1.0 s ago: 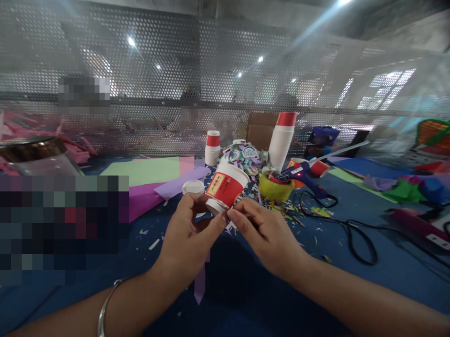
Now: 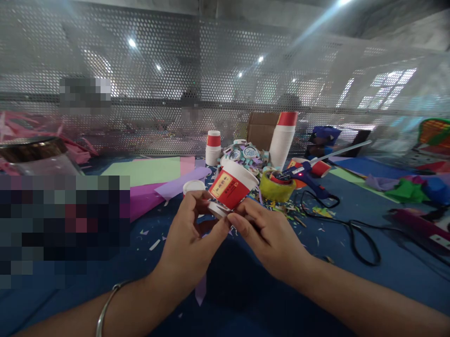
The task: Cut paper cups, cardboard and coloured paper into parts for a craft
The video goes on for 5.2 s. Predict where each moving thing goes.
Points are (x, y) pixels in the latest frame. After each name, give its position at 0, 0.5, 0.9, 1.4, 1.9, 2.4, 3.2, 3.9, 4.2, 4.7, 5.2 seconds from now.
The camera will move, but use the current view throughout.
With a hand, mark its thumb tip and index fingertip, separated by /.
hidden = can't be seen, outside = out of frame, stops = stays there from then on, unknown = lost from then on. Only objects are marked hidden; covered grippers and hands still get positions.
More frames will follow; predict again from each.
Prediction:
red and white paper cup: (232, 186) (220, 199) (218, 202) (216, 209) (238, 180) (244, 188) (231, 194) (242, 198) (246, 201) (217, 196) (223, 198)
small metal snips: (234, 210) (236, 203) (248, 191) (234, 212) (260, 173) (278, 171) (259, 193) (263, 194) (267, 193) (265, 200) (251, 204)
white paper cup base: (219, 209) (219, 212) (230, 223) (258, 291) (250, 274) (234, 243) (228, 232) (224, 230) (223, 232) (223, 236) (226, 233)
left hand: (232, 214)/(218, 200) (230, 215)/(214, 193) (235, 228)/(227, 211) (255, 318)/(263, 284) (249, 302)/(262, 265) (240, 252)/(240, 208) (229, 245)/(241, 201) (227, 239)/(235, 201) (228, 239)/(234, 212) (227, 244)/(236, 215) (231, 239)/(236, 215)
right hand: (231, 218)/(238, 229) (235, 209)/(241, 221) (239, 200)/(245, 204) (232, 218)/(224, 212) (253, 182)/(255, 183) (265, 181)/(279, 197) (250, 201)/(258, 216) (252, 196)/(257, 209) (256, 196)/(255, 194) (252, 202)/(255, 202) (242, 208)/(239, 203)

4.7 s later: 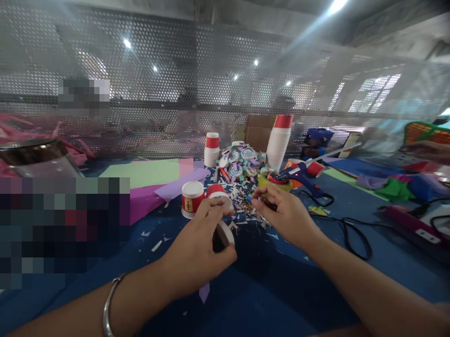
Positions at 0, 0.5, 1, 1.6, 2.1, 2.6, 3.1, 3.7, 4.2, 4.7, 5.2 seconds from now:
red and white paper cup: (219, 197) (224, 198) (230, 201) (235, 186) (257, 167) (294, 156) (294, 158) (294, 163) stops
red and white paper cup: (192, 198) (192, 198) (192, 198) (192, 198) (192, 198) (192, 198) (192, 198) (192, 198) (196, 198) (211, 181) (228, 189)
small metal snips: (264, 199) (251, 204) (250, 197) (259, 182) (286, 147) (295, 142) (275, 151) (250, 208) (255, 203) (255, 201) (258, 191)
white paper cup base: (226, 234) (228, 231) (231, 228) (231, 225) (228, 222) (227, 221) (225, 215) (230, 216) (234, 235) stops
left hand: (229, 242)/(237, 214) (233, 237)/(237, 214) (233, 220)/(226, 192) (234, 223)/(228, 193) (236, 223)/(227, 197) (233, 227)/(229, 203) (232, 224)/(225, 201) (238, 224)/(228, 211) (212, 202)/(200, 179) (207, 190)/(195, 169) (225, 202)/(213, 195)
right hand: (252, 201)/(255, 202) (242, 207)/(239, 203) (243, 204)/(242, 201) (253, 188)/(254, 182) (274, 158)/(277, 166) (294, 145)/(297, 148) (269, 159)/(270, 162) (241, 215)/(242, 214) (244, 208)/(247, 210) (244, 205)/(246, 208) (249, 196)/(251, 197)

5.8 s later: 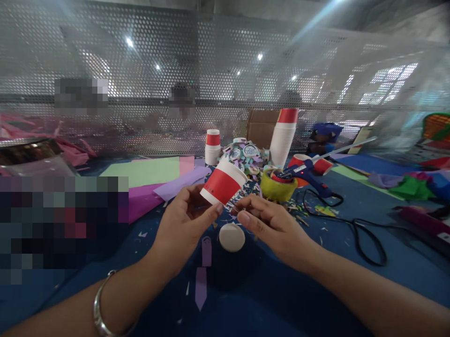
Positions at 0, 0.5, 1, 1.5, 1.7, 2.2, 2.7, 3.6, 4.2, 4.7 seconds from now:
red and white paper cup: (224, 184) (224, 184) (224, 186) (232, 192) (233, 190) (232, 189) (233, 191) (234, 191) (227, 187) (234, 189)
small metal snips: (234, 210) (231, 213) (231, 219) (234, 222) hidden hidden hidden hidden (232, 213) hidden
left hand: (223, 202)/(212, 187) (225, 207)/(208, 189) (223, 213)/(209, 194) (231, 218)/(215, 197) (233, 213)/(216, 193) (230, 211)/(214, 199) (230, 214)/(217, 200) (231, 219)/(218, 198) (224, 210)/(209, 191) (230, 213)/(215, 192)
right hand: (237, 214)/(234, 217) (234, 218)/(235, 228) (234, 217)/(238, 230) (234, 214)/(241, 231) (237, 207)/(238, 227) (236, 207)/(239, 228) (235, 210)/(243, 233) (234, 209)/(242, 234) (235, 208)/(241, 232) (238, 206)/(242, 230)

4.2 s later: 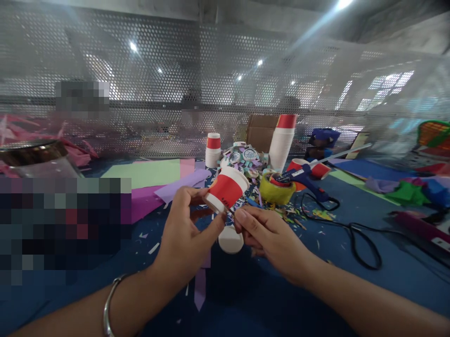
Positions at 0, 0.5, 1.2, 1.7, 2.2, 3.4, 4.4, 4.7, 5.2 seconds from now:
red and white paper cup: (227, 190) (234, 192) (232, 194) (233, 197) (234, 196) (234, 194) (231, 197) stops
left hand: (224, 212)/(210, 193) (230, 215)/(216, 195) (231, 214)/(218, 203) (232, 217)/(220, 207) (232, 221)/(223, 207) (230, 211)/(222, 200) (229, 213)/(219, 212) (224, 208)/(218, 209) (228, 213)/(219, 203)
right hand: (235, 210)/(240, 234) (238, 208)/(241, 232) (236, 215)/(244, 238) (236, 215)/(246, 238) (236, 217)/(247, 240) (236, 213)/(242, 235) (232, 214)/(238, 237) stops

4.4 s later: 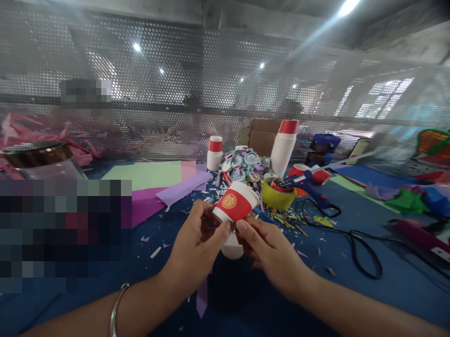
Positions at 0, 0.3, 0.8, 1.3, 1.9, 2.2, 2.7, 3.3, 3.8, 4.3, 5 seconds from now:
left hand: (234, 219)/(223, 217) (229, 215)/(222, 215) (232, 219)/(223, 209) (232, 221)/(223, 212) (233, 227)/(224, 211) (229, 211)/(219, 201) (234, 219)/(222, 210) (237, 226)/(224, 208) (233, 215)/(224, 210) (234, 226)/(226, 211) (236, 216)/(229, 208)

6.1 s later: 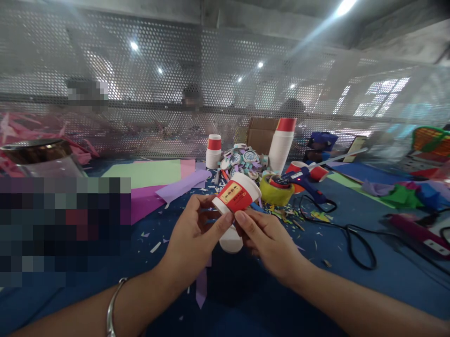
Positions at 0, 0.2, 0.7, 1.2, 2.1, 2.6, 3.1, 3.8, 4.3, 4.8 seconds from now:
red and white paper cup: (236, 196) (236, 195) (239, 196) (237, 195) (238, 193) (238, 196) (237, 191) (234, 195) (238, 199) (220, 193)
white paper cup base: hidden hidden hidden hidden hidden hidden hidden (224, 213) (212, 208) (208, 206)
left hand: (232, 211)/(222, 203) (232, 215)/(221, 203) (237, 220)/(221, 202) (233, 213)/(222, 202) (233, 212)/(224, 199) (233, 222)/(223, 205) (232, 207)/(223, 201) (235, 219)/(219, 207) (209, 199)/(212, 196) (204, 196)/(212, 192)
right hand: (236, 213)/(240, 235) (236, 214)/(242, 238) (238, 213)/(242, 238) (238, 214)/(242, 236) (239, 214)/(245, 237) (239, 215)/(243, 239) (239, 214)/(245, 237) (238, 214)/(243, 236) (239, 213)/(249, 234) (242, 205)/(248, 208)

